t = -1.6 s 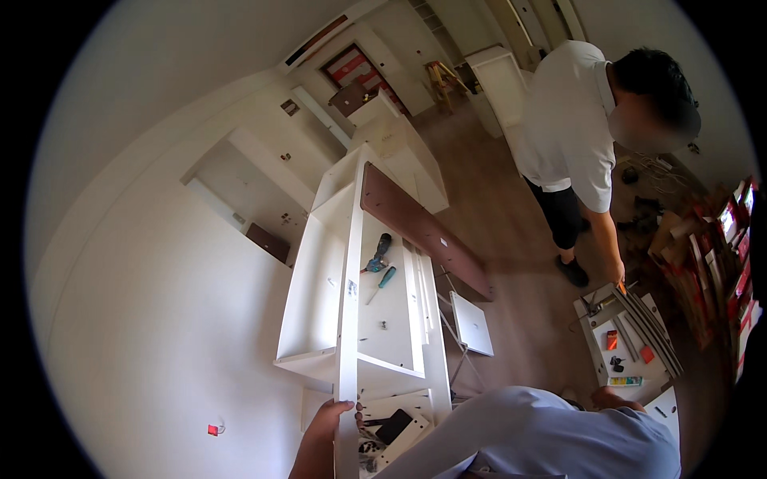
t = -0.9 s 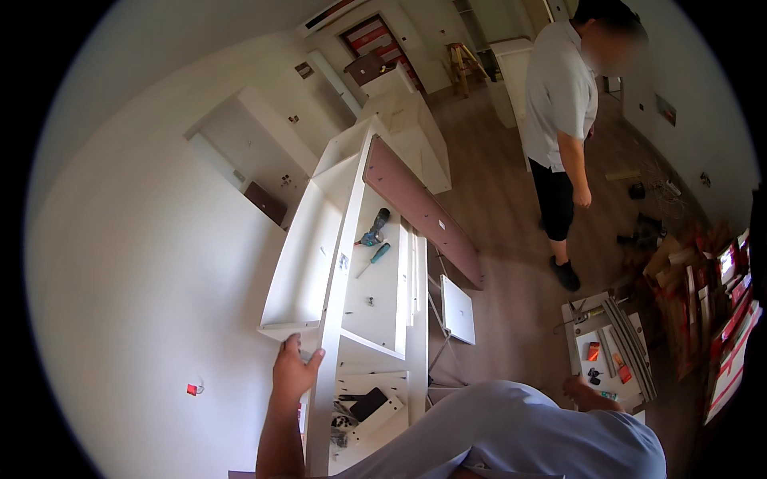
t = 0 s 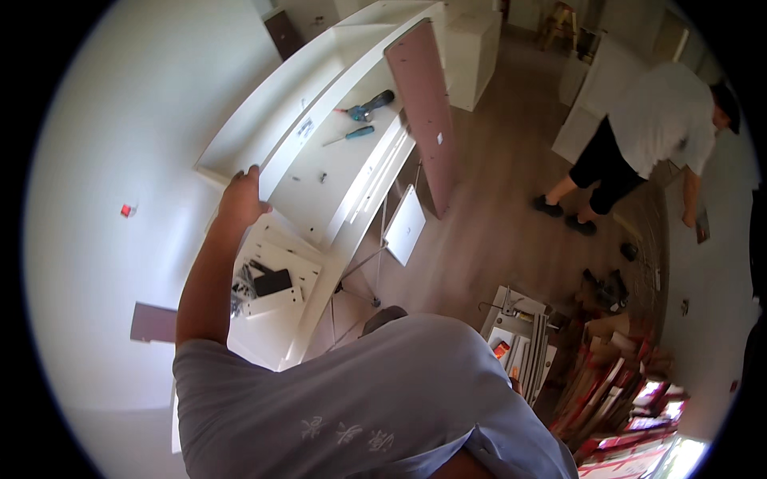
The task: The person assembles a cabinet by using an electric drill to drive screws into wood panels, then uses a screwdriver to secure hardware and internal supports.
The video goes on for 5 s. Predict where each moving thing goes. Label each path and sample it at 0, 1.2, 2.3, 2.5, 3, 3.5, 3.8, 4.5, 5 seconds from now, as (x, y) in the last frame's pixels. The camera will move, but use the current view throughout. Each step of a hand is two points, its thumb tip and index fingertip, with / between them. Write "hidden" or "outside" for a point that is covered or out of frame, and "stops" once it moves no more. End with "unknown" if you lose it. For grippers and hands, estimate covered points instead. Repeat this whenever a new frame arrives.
teal-handled screwdriver: (354, 134) (354, 134) (395, 150) (421, 142) (464, 116) (479, 71) (464, 38) outside (396, 9)
left hand: (265, 210)/(254, 175) (335, 183)/(330, 185) (384, 202)/(384, 199) (394, 180)/(394, 180) (432, 149)/(433, 152) (461, 104)/(457, 103) (458, 79)/(453, 80) (428, 7)/(421, 10) (426, 12)/(424, 18)
right hand: (498, 378)/(494, 380) (504, 229)/(505, 231) (409, 149)/(396, 147) (439, 140)/(429, 139) (483, 118)/(473, 118) (485, 73)/(478, 72) (470, 42)/(463, 36) outside outside

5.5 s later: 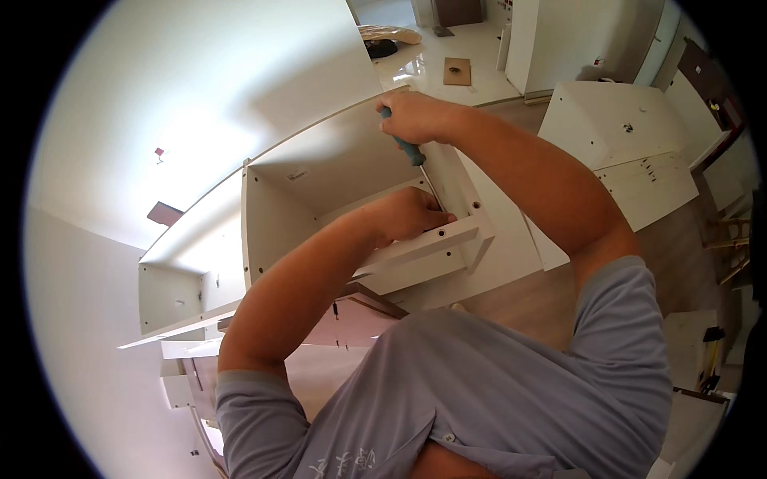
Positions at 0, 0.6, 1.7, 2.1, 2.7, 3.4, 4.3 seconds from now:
left hand: (453, 220)/(446, 224) (450, 220)/(443, 227) (449, 244)/(431, 232) (439, 250)/(412, 241) (385, 270)/(363, 253) (362, 275)/(342, 266) (371, 272)/(359, 259)
right hand: (385, 126)/(382, 111) (395, 124)/(390, 110) (388, 134)/(383, 132) (373, 125)/(373, 133) (376, 132)/(377, 139) (418, 148)/(418, 146) (406, 140)/(409, 133)

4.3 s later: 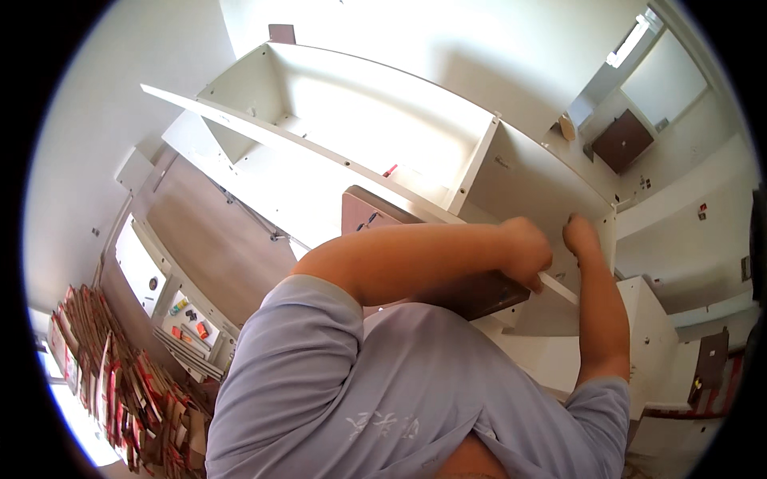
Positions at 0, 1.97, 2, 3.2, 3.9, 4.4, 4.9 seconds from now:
teal-handled screwdriver: hidden (645, 268) (644, 268) (593, 251) (579, 260) (569, 265) (567, 263)
left hand: (537, 292)/(527, 272) (578, 288)/(574, 282) (577, 290)/(574, 285) (566, 302)/(558, 298) (573, 303)/(560, 299) (612, 255)/(597, 254) (531, 294)/(529, 272)
right hand: (574, 226)/(576, 223) (666, 237)/(665, 230) (664, 240)/(663, 231) (601, 226)/(600, 212) (573, 241)/(572, 237) (567, 236)/(567, 244) (572, 249)/(572, 248)

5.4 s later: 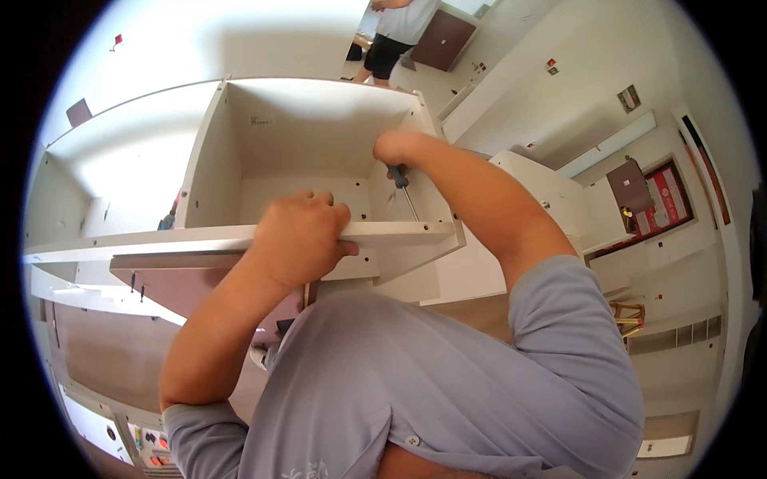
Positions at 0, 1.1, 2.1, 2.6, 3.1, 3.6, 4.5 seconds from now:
teal-handled screwdriver: (400, 180) (414, 176) (500, 171) (441, 271) hidden hidden hidden
left hand: (349, 249)/(327, 230) (360, 239)/(354, 227) (345, 254)/(327, 234) (329, 260)/(319, 242) (317, 276)/(316, 243) (314, 277)/(313, 243) (323, 277)/(315, 242)
right hand: (377, 160)/(379, 163) (381, 148)/(383, 157) (509, 106)/(501, 105) (433, 239)/(431, 240) (401, 233)/(398, 225) (404, 234)/(402, 231) (435, 190)/(441, 185)

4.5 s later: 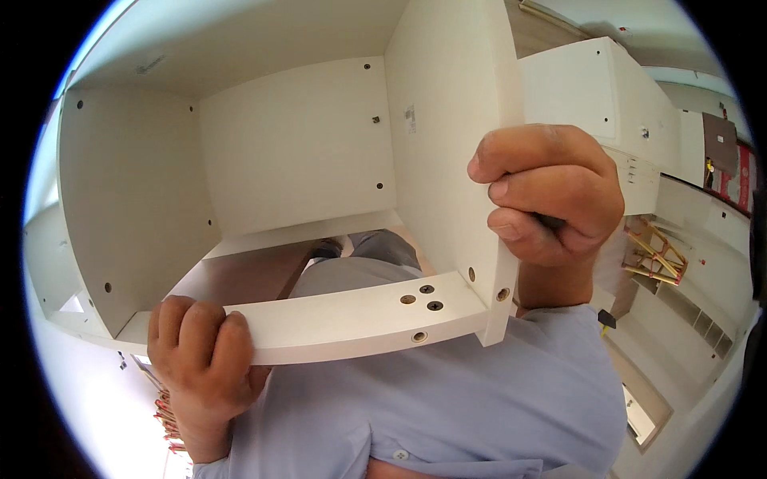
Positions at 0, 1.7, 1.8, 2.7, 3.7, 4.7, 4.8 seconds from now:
teal-handled screwdriver: hidden (592, 151) (552, 159) (419, 152) hidden (446, 90) (455, 95)
left hand: (268, 348)/(234, 327) (286, 330)/(233, 341) (284, 331)/(233, 339) (284, 341)/(237, 338) (305, 324)/(272, 297) (301, 312)/(271, 279) (310, 316)/(282, 284)

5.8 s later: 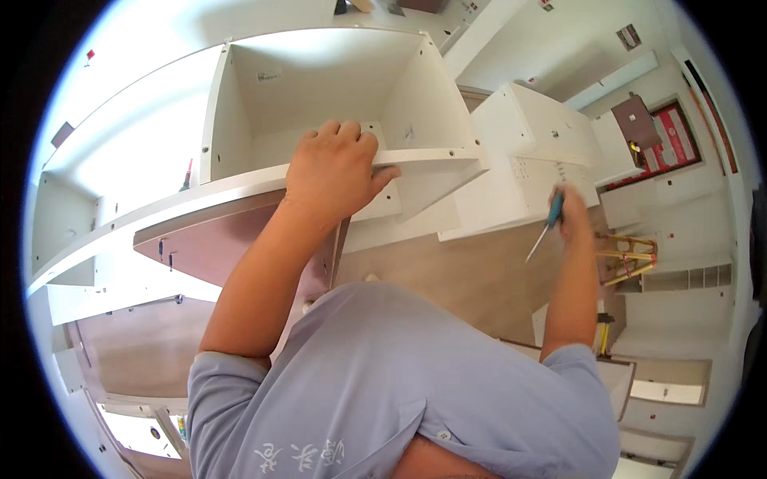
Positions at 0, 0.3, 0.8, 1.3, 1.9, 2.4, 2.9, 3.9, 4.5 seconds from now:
teal-handled screwdriver: (551, 219) (467, 261) (431, 208) (361, 166) (334, 170) stops
large brown wood panel: (240, 243) (240, 243) (240, 243) (240, 243) (240, 243) (240, 243) (238, 269) (280, 319) (416, 327)
left hand: (388, 173)/(359, 157) (385, 171)/(351, 158) (340, 226)/(330, 230) (313, 362)/(308, 362) (282, 316)/(280, 312) (325, 309)/(315, 293) (246, 363)/(242, 362) (255, 318)/(245, 310) (324, 328)/(320, 317)
right hand: (558, 185)/(554, 192) (468, 243)/(464, 254) (398, 240)/(386, 232) (347, 198)/(345, 199) (362, 276)/(357, 274) (379, 252)/(372, 250) (387, 197)/(384, 190) (370, 300)/(371, 288) (459, 281)/(459, 274)

